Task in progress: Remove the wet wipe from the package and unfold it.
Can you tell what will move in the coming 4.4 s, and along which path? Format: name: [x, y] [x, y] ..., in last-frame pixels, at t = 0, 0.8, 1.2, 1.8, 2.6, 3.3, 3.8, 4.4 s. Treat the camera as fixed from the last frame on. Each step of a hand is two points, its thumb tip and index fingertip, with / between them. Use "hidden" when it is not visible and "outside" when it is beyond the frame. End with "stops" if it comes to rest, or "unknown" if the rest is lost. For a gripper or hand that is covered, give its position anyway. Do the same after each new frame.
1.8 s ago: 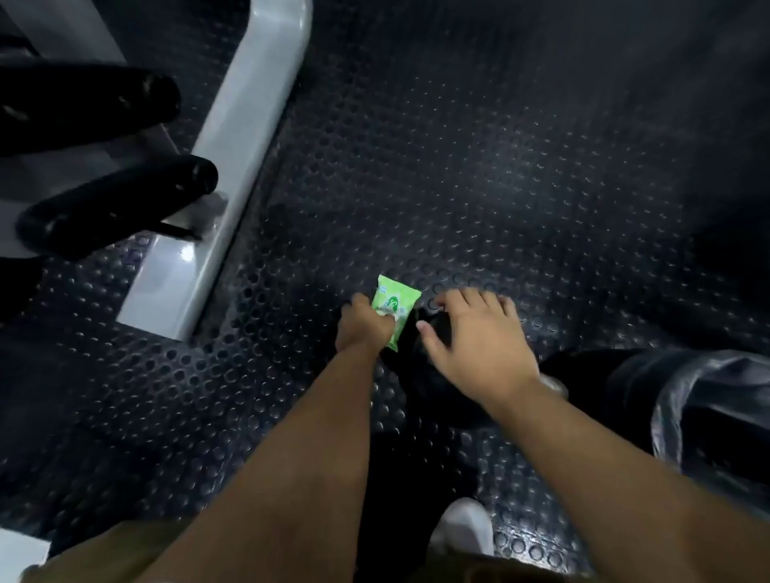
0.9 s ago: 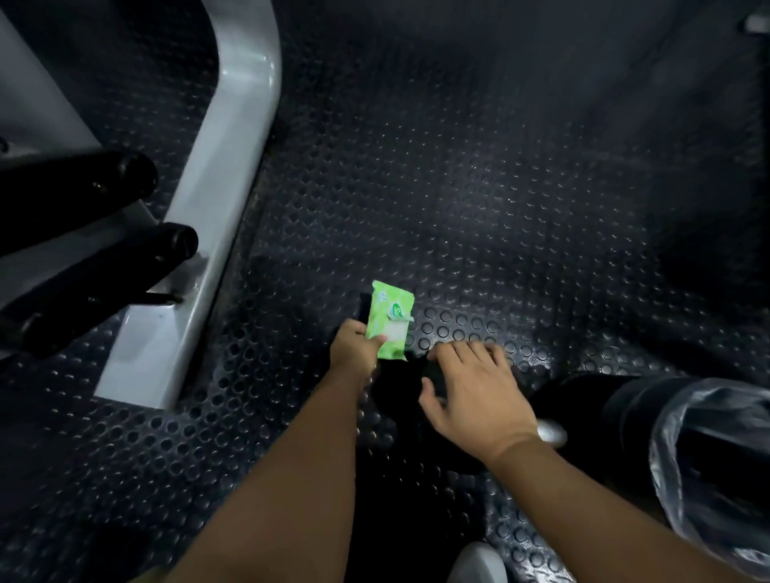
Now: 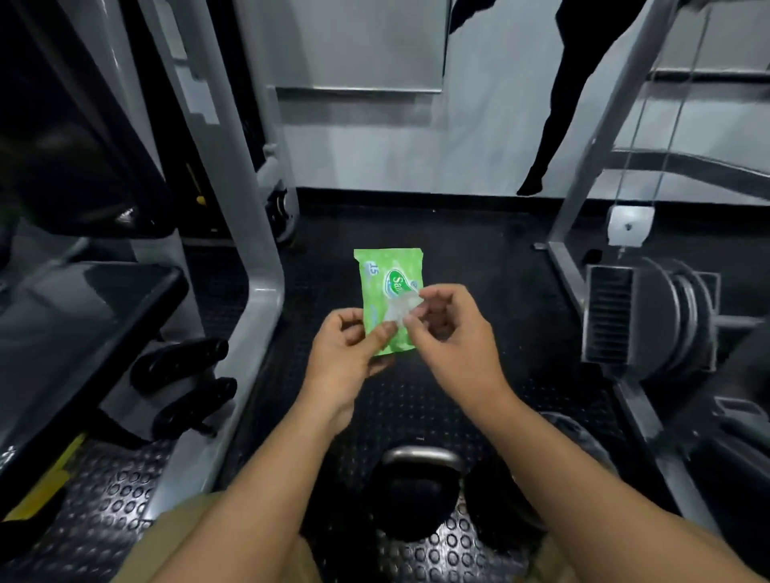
green wet wipe package: [390, 296] [380, 381] [407, 375] [398, 368] [400, 375] [402, 406] [333, 469] [344, 463]
white wet wipe: [403, 308] [397, 392] [421, 380] [415, 370] [474, 367] [374, 369] [306, 371] [293, 373]
left hand: [393, 325]/[376, 318] [375, 360]/[381, 356] [399, 358]/[405, 355] [398, 350]/[399, 350] [401, 365]/[408, 358] [400, 386]/[410, 389] [307, 380]/[314, 376] [301, 379]/[301, 378]
right hand: [408, 321]/[419, 300] [400, 397]/[401, 385] [434, 393]/[440, 379] [422, 368]/[426, 371] [497, 334]/[497, 339] [409, 407]/[405, 397] [335, 477]/[330, 465] [349, 463]/[352, 461]

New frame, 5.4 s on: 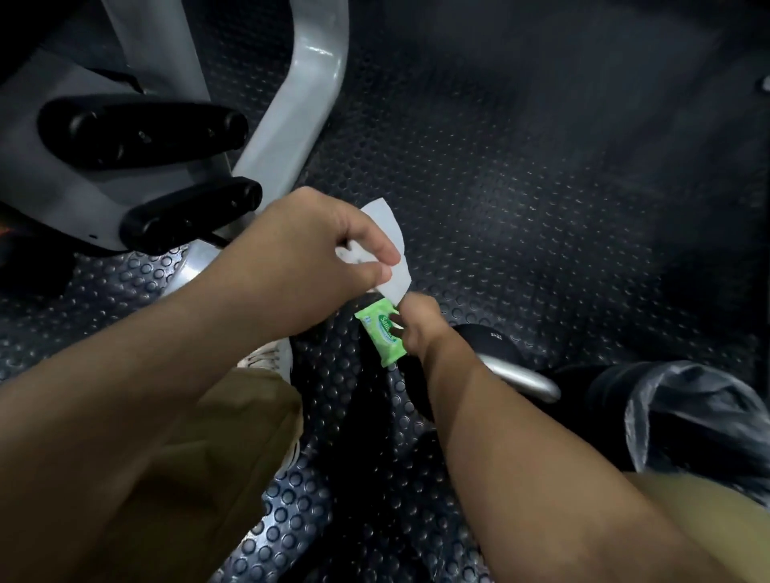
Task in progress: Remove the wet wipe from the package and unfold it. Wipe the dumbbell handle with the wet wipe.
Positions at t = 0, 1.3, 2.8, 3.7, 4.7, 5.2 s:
green wet wipe package: [383, 331] [406, 335] stops
white wet wipe: [384, 249] [666, 433] [440, 337] [451, 368] [448, 369] [474, 350]
left hand: [397, 272]/[399, 264] [691, 399]/[655, 416] [426, 339]/[421, 334] [460, 328]/[475, 359] [465, 320]/[478, 364] [491, 302]/[472, 351]
right hand: [393, 302]/[384, 298] [724, 462]/[726, 407] [533, 431]/[545, 368] [496, 416]/[497, 349] [496, 421]/[498, 344] [499, 424]/[499, 344]

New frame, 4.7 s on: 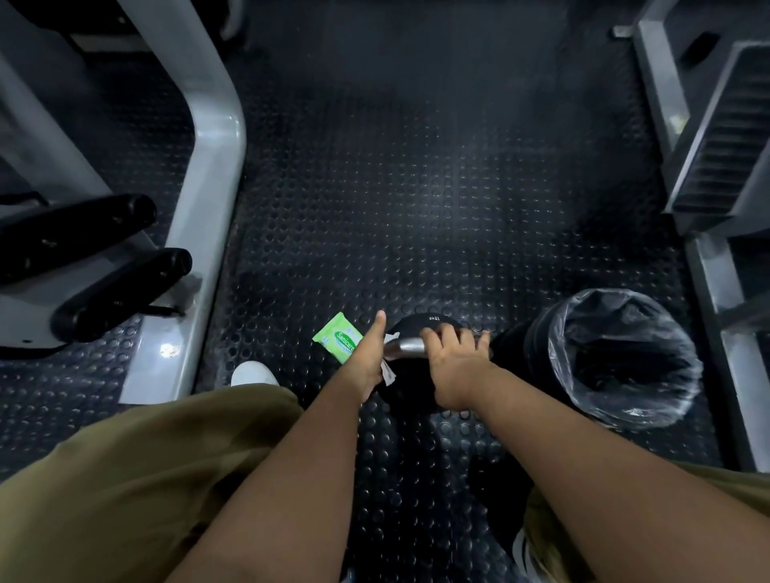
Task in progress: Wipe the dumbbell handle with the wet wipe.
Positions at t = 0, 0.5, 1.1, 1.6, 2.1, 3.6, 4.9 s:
white wet wipe: [387, 361] [404, 337] [395, 353] [391, 360] [393, 369] stops
left hand: [387, 313]/[414, 348] [398, 291]/[409, 338] [392, 285]/[388, 344] [383, 307]/[405, 349] [393, 309]/[413, 345] [394, 309]/[413, 351] [396, 303]/[411, 346]

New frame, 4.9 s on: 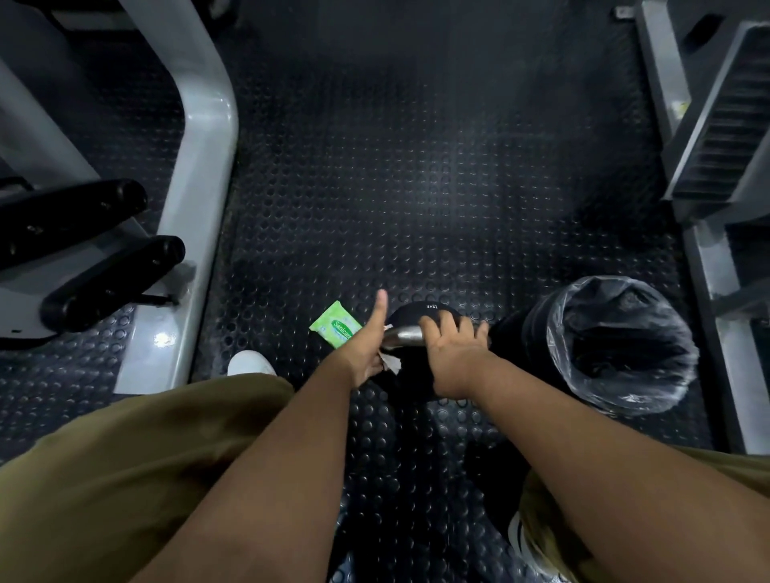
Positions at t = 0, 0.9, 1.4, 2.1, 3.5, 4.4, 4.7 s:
white wet wipe: [390, 357] [386, 355] [378, 353] [389, 346] [384, 342] [388, 342] [391, 358]
left hand: [395, 291]/[409, 334] [404, 285]/[412, 342] [439, 273]/[407, 314] [430, 267]/[405, 312] [394, 269]/[398, 345] [407, 273]/[398, 320] [389, 288]/[418, 336]

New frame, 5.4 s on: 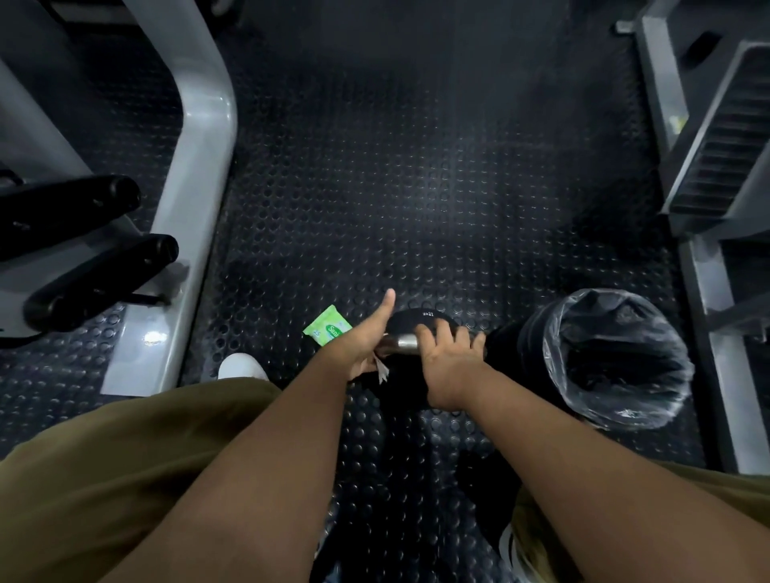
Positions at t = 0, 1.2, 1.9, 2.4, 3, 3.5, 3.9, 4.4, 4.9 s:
white wet wipe: [381, 367] [368, 360] [369, 362] [382, 341] [381, 346] [373, 344] [370, 367] [369, 357] [372, 342]
left hand: [397, 289]/[412, 342] [434, 303]/[412, 335] [435, 308]/[405, 336] [442, 294]/[412, 331] [417, 307]/[401, 336] [407, 309]/[402, 343] [402, 321]/[397, 338] [405, 318]/[406, 339] [407, 311]/[402, 348]

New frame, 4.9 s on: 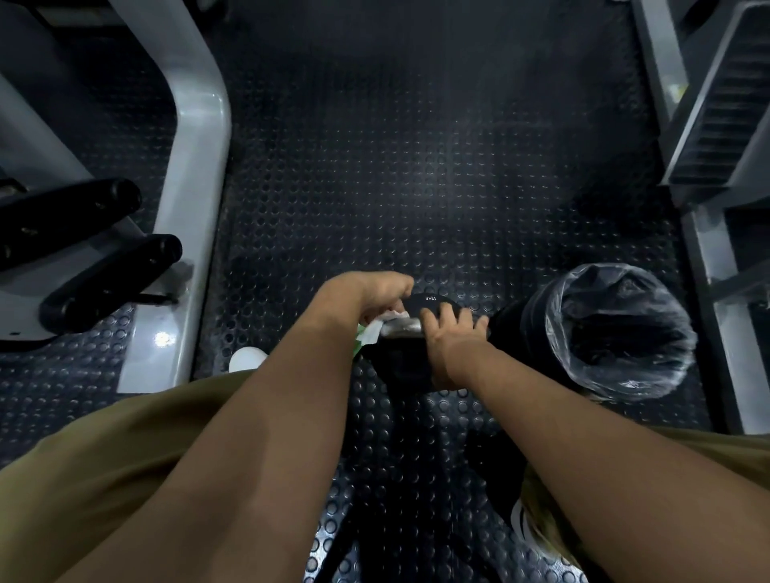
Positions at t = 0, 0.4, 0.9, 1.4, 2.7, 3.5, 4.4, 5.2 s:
white wet wipe: [377, 327] [375, 342] [374, 350] [377, 347] hidden hidden [400, 321] hidden
left hand: [409, 296]/[406, 332] [387, 304]/[394, 328] [406, 304]/[403, 322] [426, 292]/[402, 315] [430, 286]/[405, 319] [420, 288]/[393, 318] [421, 263]/[409, 319] [411, 298]/[406, 327]

